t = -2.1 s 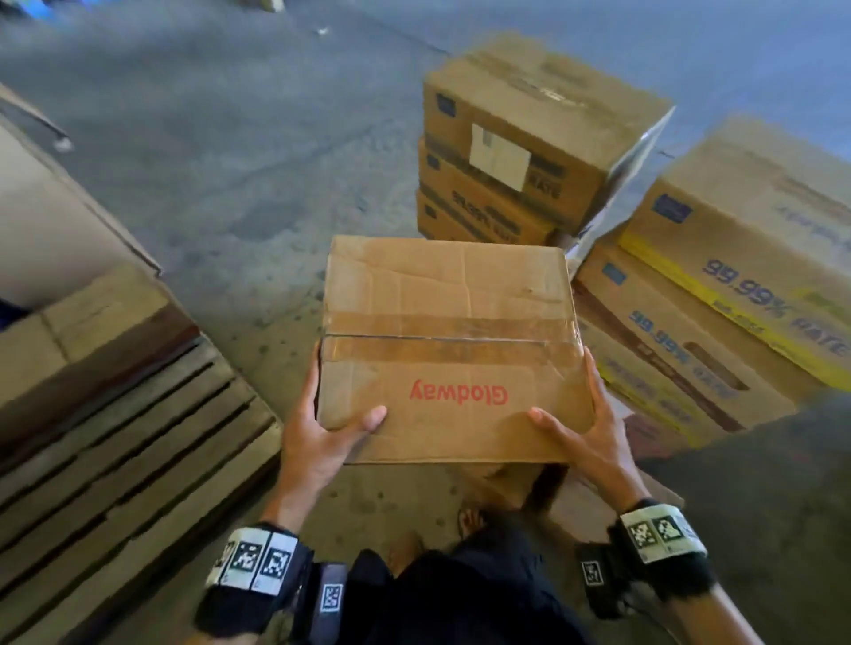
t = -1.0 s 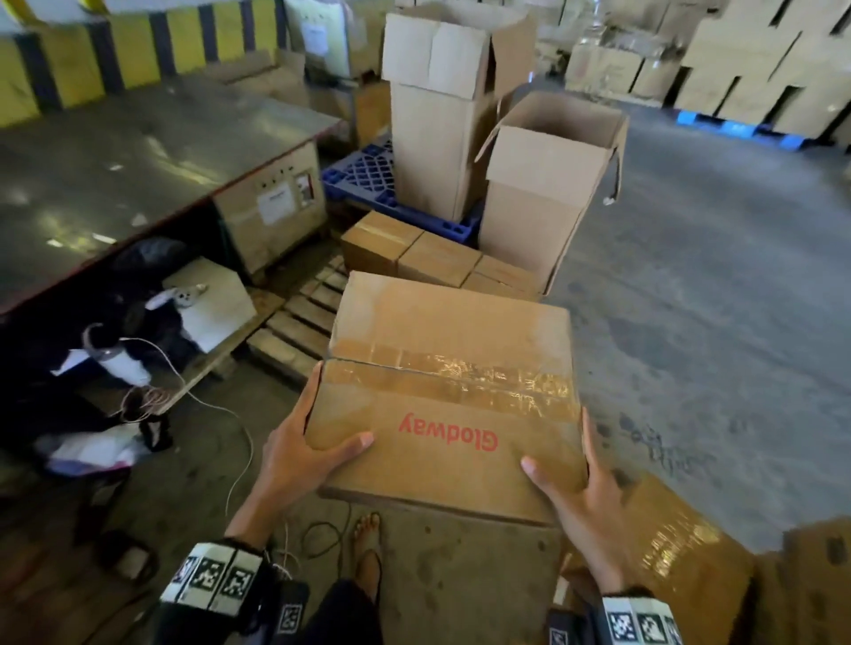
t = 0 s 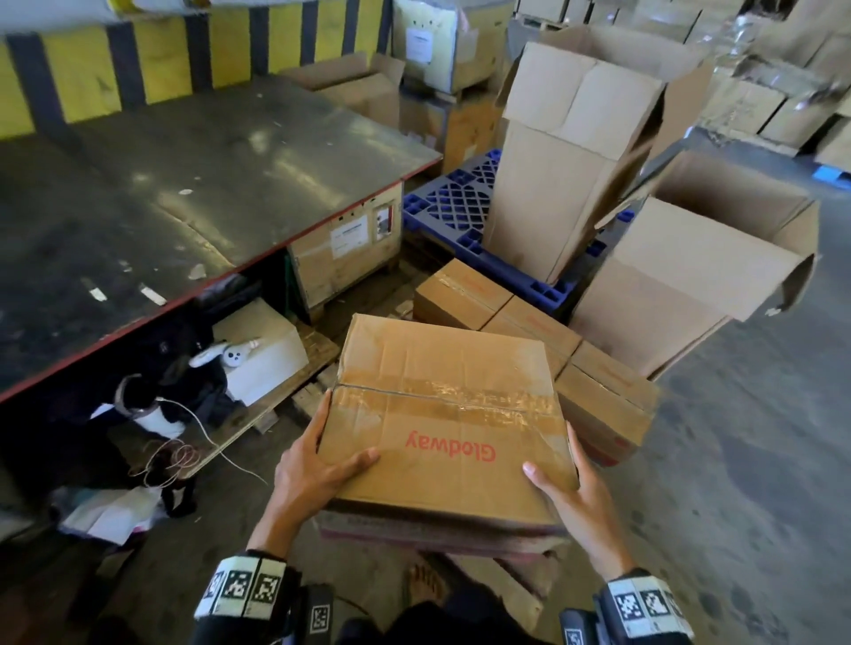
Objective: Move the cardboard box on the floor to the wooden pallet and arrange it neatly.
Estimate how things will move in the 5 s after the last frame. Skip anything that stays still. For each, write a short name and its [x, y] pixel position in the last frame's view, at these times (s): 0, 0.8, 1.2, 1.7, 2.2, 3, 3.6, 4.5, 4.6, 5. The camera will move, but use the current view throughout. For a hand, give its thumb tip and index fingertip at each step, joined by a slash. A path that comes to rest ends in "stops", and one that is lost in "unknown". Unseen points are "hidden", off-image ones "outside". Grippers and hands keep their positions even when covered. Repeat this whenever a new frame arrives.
brown Glodway cardboard box: [443, 428] [355, 195] [367, 162] [405, 255] [417, 277] [418, 286] [415, 291] hidden hidden hidden
left hand: [381, 444]/[325, 385] [333, 262]/[310, 242] [351, 228]/[341, 214] [383, 305]/[378, 291] [388, 324]/[386, 303] [390, 332]/[387, 309] unknown
right hand: [528, 462]/[569, 418] [427, 296]/[465, 288] [425, 268]/[460, 258] [422, 331]/[446, 332] [422, 349]/[454, 350] [424, 355]/[454, 354] unknown

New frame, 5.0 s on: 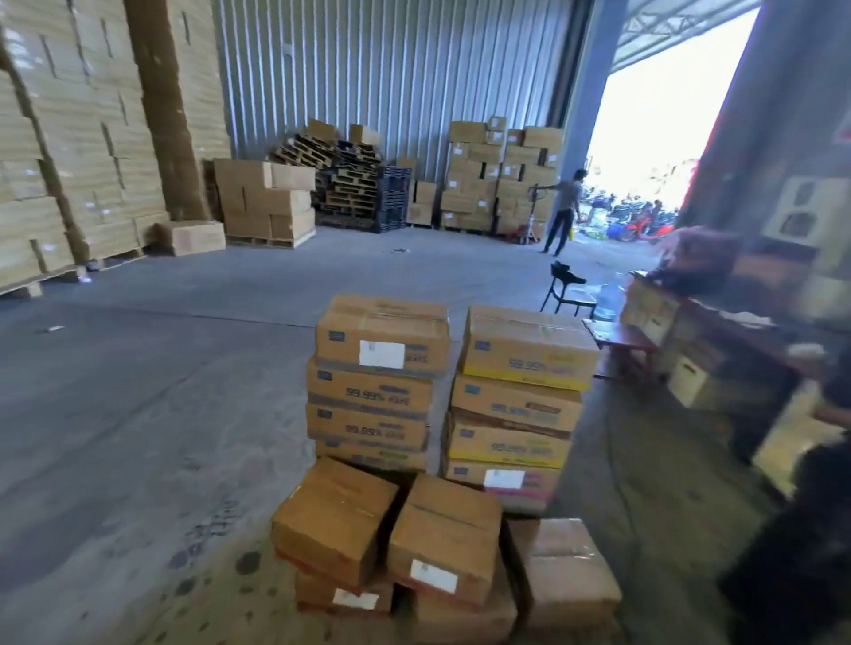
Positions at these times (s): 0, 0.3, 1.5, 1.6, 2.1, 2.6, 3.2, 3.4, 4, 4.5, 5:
brown Glodway cardboard box with worn logo: [445, 535] [445, 535] [445, 535] [445, 535] [456, 522] [457, 519] [451, 505] [449, 495] [393, 453] [250, 472] [199, 620]

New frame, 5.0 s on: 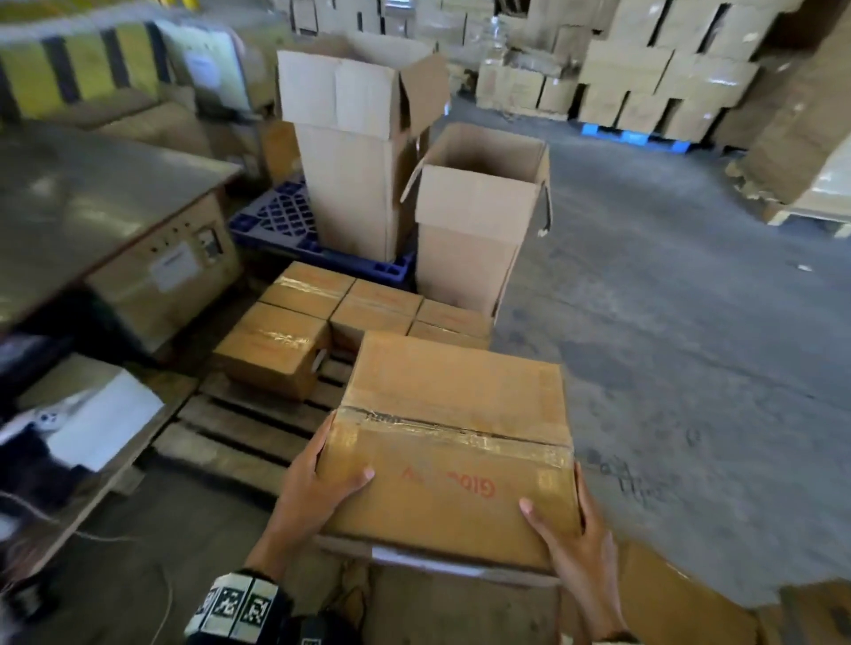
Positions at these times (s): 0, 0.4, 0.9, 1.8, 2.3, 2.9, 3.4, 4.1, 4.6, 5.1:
brown Glodway cardboard box with worn logo: [449, 452] [386, 441] [324, 346] [358, 358] [359, 374] [360, 380] [352, 384] stops
left hand: [381, 468]/[347, 411] [306, 453]/[281, 405] [242, 320]/[228, 296] [315, 326]/[309, 314] [323, 352]/[311, 336] [321, 367]/[307, 346] [304, 364]/[304, 362] unknown
right hand: [519, 493]/[577, 460] [443, 460]/[495, 428] [335, 334]/[392, 324] [372, 342]/[392, 337] [362, 364]/[394, 364] [361, 379]/[389, 375] [361, 391]/[373, 391] unknown

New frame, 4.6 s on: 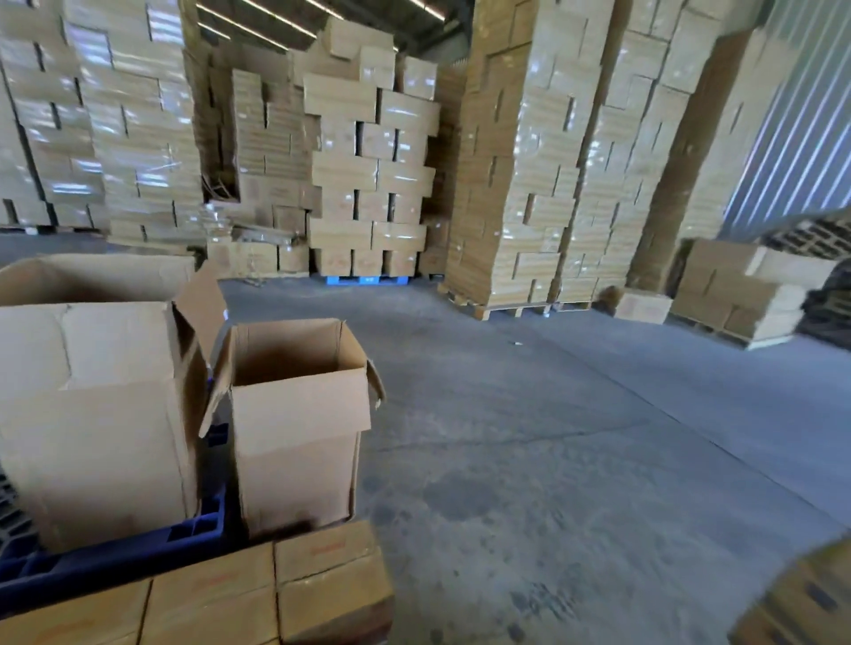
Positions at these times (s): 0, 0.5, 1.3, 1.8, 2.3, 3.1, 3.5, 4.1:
brown Glodway cardboard box with shiny tape: outside outside outside outside outside outside outside [560, 643]

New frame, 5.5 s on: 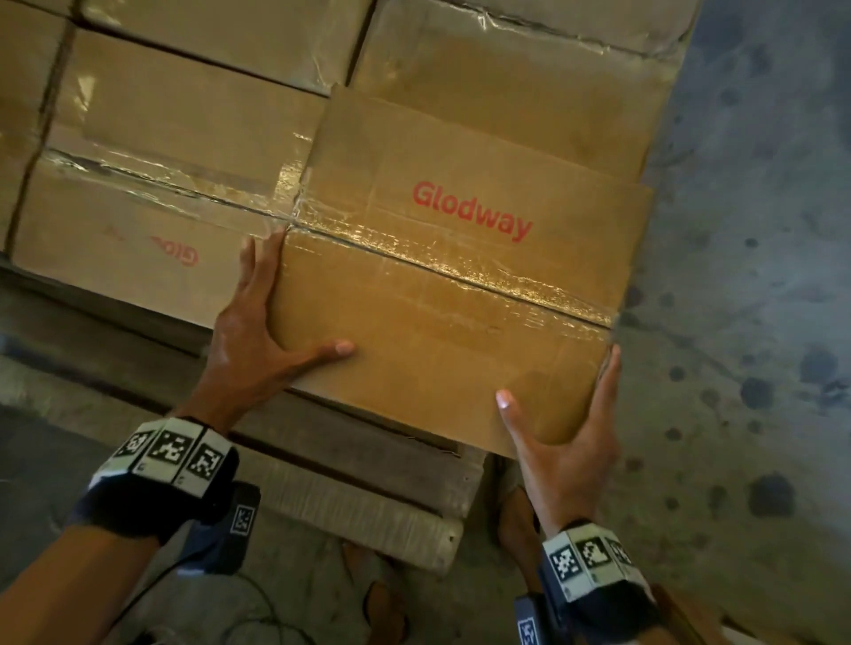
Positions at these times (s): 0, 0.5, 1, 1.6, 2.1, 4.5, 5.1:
brown Glodway cardboard box with shiny tape: [459, 273] [452, 284] [417, 318] stops
left hand: [348, 347]/[268, 228] [332, 347]/[300, 273] unknown
right hand: [499, 395]/[624, 350] [520, 423]/[568, 362] unknown

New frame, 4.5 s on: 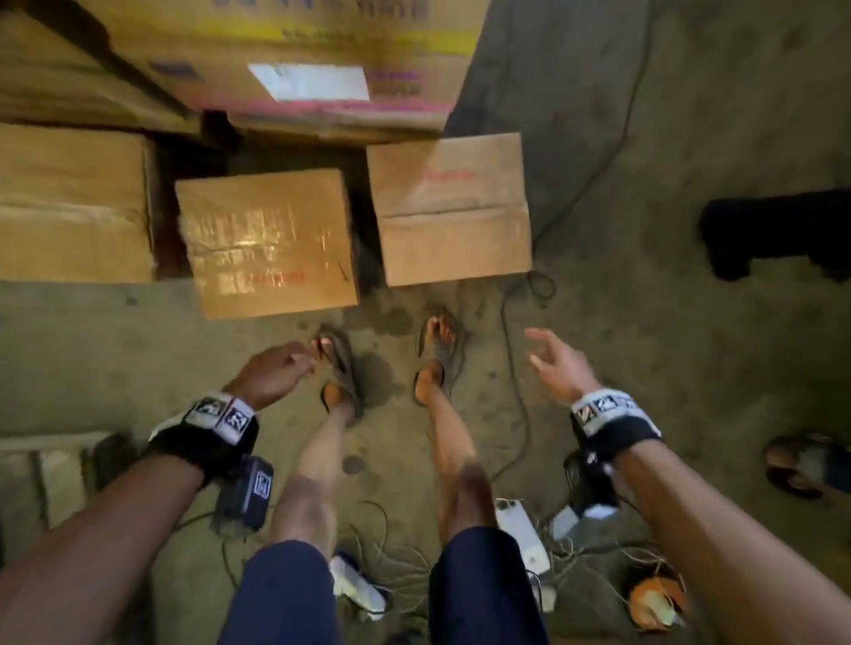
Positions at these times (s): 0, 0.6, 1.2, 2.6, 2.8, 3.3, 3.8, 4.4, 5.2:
brown Glodway cardboard box with torn seam: [449, 209] [449, 209] [446, 210] hidden hidden hidden hidden hidden outside
left hand: [317, 353]/[319, 350] [406, 267]/[359, 230] [415, 259]/[373, 221] unknown
right hand: [529, 361]/[526, 336] [499, 260]/[536, 220] [486, 256]/[524, 217] outside unknown

